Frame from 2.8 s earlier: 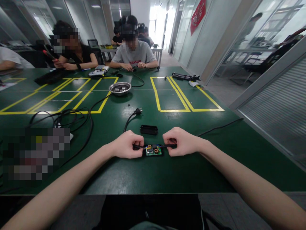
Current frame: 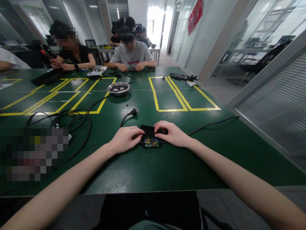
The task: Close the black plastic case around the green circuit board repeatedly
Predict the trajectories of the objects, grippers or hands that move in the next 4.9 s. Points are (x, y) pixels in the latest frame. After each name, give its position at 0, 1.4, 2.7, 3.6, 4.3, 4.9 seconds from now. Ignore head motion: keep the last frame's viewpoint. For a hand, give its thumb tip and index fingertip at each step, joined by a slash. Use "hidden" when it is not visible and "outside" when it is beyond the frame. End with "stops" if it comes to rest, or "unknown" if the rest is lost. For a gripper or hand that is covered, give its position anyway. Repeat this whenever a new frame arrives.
black plastic case base: (152, 147) (152, 147) (152, 143) (152, 144) (152, 143) (148, 141)
black plastic case cover: (149, 130) (151, 135) (151, 138) (152, 140) (151, 138) (148, 136)
left hand: (140, 135)/(144, 135) (139, 137)/(144, 135) (145, 144)/(144, 137) (151, 146)/(147, 138) (149, 143)/(142, 139) (149, 141)/(146, 135)
right hand: (156, 135)/(155, 134) (156, 137)/(152, 134) (156, 142)/(148, 135) (151, 146)/(150, 138) (151, 143)/(148, 134) (151, 141)/(150, 135)

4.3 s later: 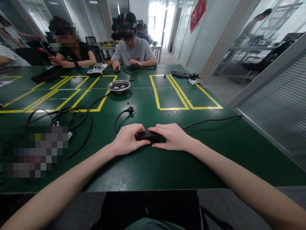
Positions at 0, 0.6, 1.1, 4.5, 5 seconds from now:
black plastic case base: (153, 141) (150, 139) hidden hidden (153, 150)
black plastic case cover: (152, 136) (150, 135) (147, 135) hidden (145, 136)
left hand: (151, 141)/(143, 137) (150, 140)/(148, 133) (149, 136)/(147, 134) (147, 138)/(151, 130) (150, 144)/(152, 133)

